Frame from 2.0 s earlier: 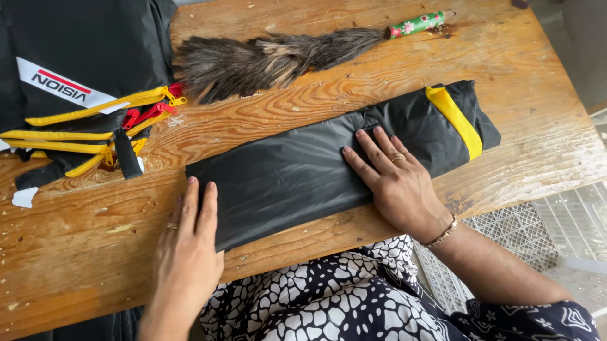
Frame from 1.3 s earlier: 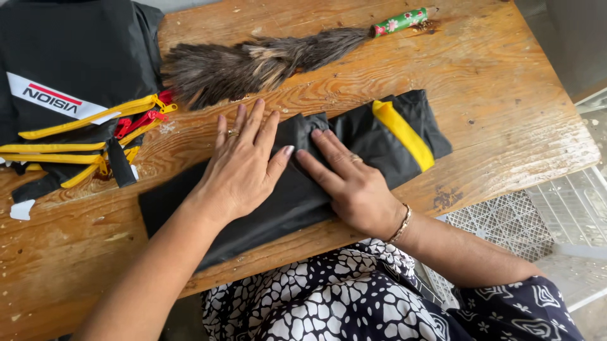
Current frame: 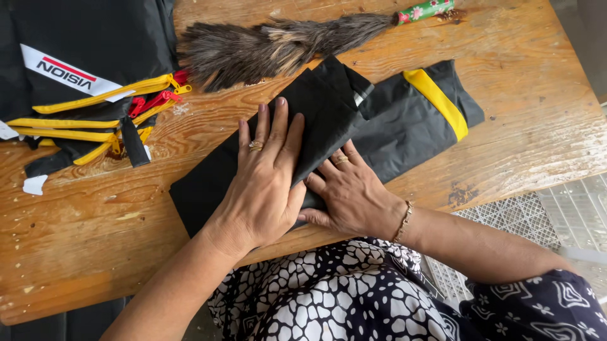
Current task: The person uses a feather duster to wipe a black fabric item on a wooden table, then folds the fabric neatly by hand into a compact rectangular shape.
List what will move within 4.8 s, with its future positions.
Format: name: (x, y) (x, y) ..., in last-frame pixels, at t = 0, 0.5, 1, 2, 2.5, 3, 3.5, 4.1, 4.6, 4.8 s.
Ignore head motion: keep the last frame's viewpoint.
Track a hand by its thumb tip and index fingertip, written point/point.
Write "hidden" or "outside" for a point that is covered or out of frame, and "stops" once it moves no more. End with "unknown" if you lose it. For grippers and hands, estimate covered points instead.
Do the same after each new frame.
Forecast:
black fabric item with a yellow stripe: (322, 152) (317, 154) (316, 152) (288, 163) (276, 167) stops
left hand: (303, 175)/(300, 118) (321, 196)/(332, 141) (346, 198)/(340, 136) (307, 156)/(294, 110) (312, 130)/(304, 102) (321, 129)/(310, 100) (320, 124)/(309, 112) (327, 123)/(306, 89) (328, 136)/(315, 137) (329, 151)/(315, 136)
right hand: (294, 218)/(294, 167) (295, 215)/(300, 188) (302, 214)/(310, 199) (326, 190)/(322, 145) (344, 173)/(339, 134) (365, 128)/(385, 76) (316, 154)/(325, 99) (362, 117)/(419, 72) (382, 127)/(396, 113) (383, 113)/(388, 91)

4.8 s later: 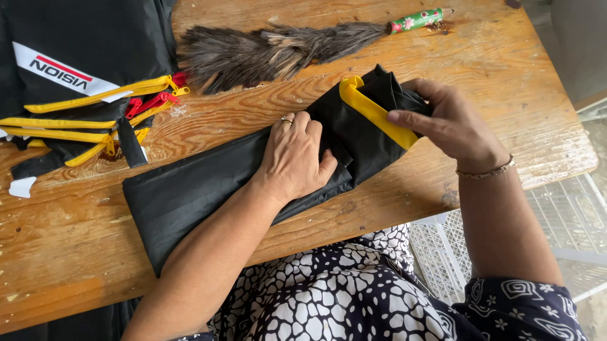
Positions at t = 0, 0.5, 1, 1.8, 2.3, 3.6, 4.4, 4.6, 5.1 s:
black fabric item with a yellow stripe: (276, 168) (282, 167) (281, 164) (250, 181) (228, 190) (234, 187) (229, 192) (226, 198) (227, 196)
left hand: (328, 155)/(314, 141) (330, 159)/(317, 138) (329, 154)/(316, 136) (313, 122)/(304, 121) (230, 85)/(276, 103) (261, 134)/(261, 99) (229, 150)/(218, 133) (280, 152)/(253, 120) (288, 185)/(258, 145)
right hand: (381, 118)/(385, 97) (450, 111)/(400, 93) (385, 147)/(372, 132) (329, 184)/(317, 144) (308, 193)/(283, 169) (296, 175)/(284, 128) (289, 178)/(275, 132) stops

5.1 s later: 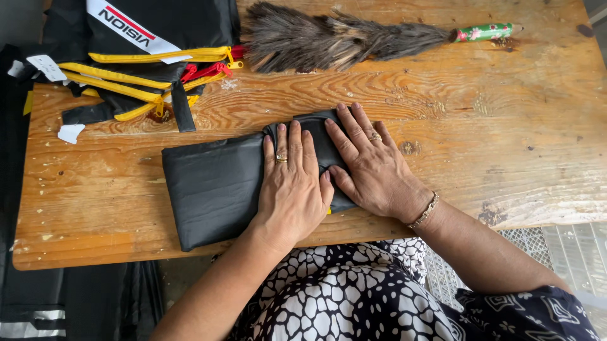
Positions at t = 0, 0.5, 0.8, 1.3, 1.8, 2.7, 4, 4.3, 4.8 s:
black fabric item with a yellow stripe: (267, 176) (270, 176) (282, 162) (313, 160) (309, 158) (298, 167) (289, 169) (287, 167) (296, 155)
left hand: (328, 176)/(307, 130) (319, 174)/(299, 135) (332, 161)/(311, 121) (362, 164)/(342, 124) (356, 161)/(338, 123) (334, 169)/(341, 134) (328, 174)/(325, 143) (326, 170)/(323, 139) (343, 163)/(330, 139)
right hand: (330, 170)/(329, 123) (336, 165)/(365, 143) (350, 150)/(377, 123) (348, 168)/(347, 118) (371, 98)/(371, 79) (357, 155)/(359, 95) (370, 225)/(350, 161) (328, 189)/(329, 113) (340, 169)/(340, 104)

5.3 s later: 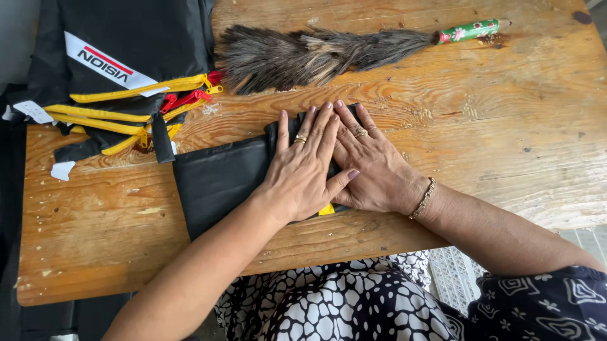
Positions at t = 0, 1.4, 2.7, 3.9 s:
left hand: (357, 172)/(337, 115) (361, 187)/(323, 123) (353, 187)/(325, 117) (362, 188)/(321, 120)
right hand: (320, 187)/(317, 125) (331, 143)/(344, 79) (318, 174)/(313, 119) (334, 143)/(364, 93)

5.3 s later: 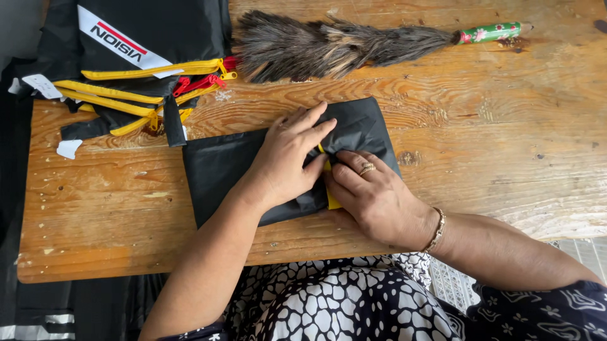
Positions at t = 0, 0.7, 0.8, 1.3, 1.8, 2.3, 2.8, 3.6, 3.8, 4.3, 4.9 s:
black fabric item with a yellow stripe: (290, 164) (293, 166) (294, 167) (294, 167) (295, 165) (327, 164) (364, 139) (349, 135) (348, 134) (348, 134) (325, 154)
left hand: (324, 158)/(340, 121) (304, 149)/(296, 139) (301, 141)/(292, 129) (325, 166)/(312, 150) (323, 163)/(312, 150) (348, 153)/(326, 151) (379, 120)/(360, 125) (350, 115)/(330, 112) (350, 117)/(334, 115) (350, 117)/(336, 117) (309, 131)/(324, 134)
right hand: (315, 214)/(326, 179) (314, 208)/(326, 180) (314, 209)/(326, 180) (323, 225)/(334, 185) (364, 149)/(386, 142) (388, 146)/(397, 106) (407, 91)/(408, 80) (366, 122)/(387, 109) (362, 131)/(388, 109) (361, 137)/(389, 110) (360, 172)/(374, 133)

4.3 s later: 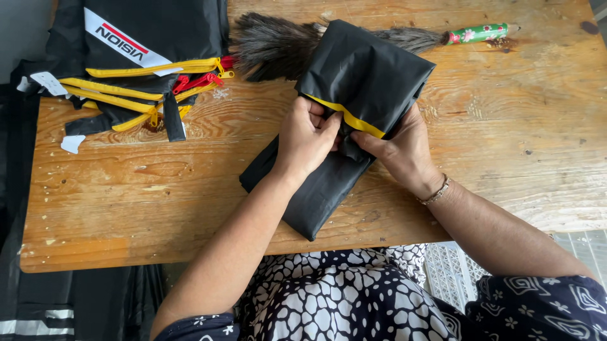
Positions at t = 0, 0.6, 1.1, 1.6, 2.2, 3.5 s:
black fabric item with a yellow stripe: (338, 130) (316, 149) (297, 176) (292, 186) (303, 155) (321, 157)
left hand: (340, 113)/(326, 114) (300, 127)/(315, 130) (246, 91)/(273, 127) (273, 152)/(259, 168) (258, 155)/(254, 177) (323, 197)/(291, 143)
right hand: (351, 133)/(377, 107) (350, 166)/(362, 128) (344, 189)/(325, 172) (329, 193)/(315, 181) (343, 168)/(329, 153) (342, 211)/(342, 168)

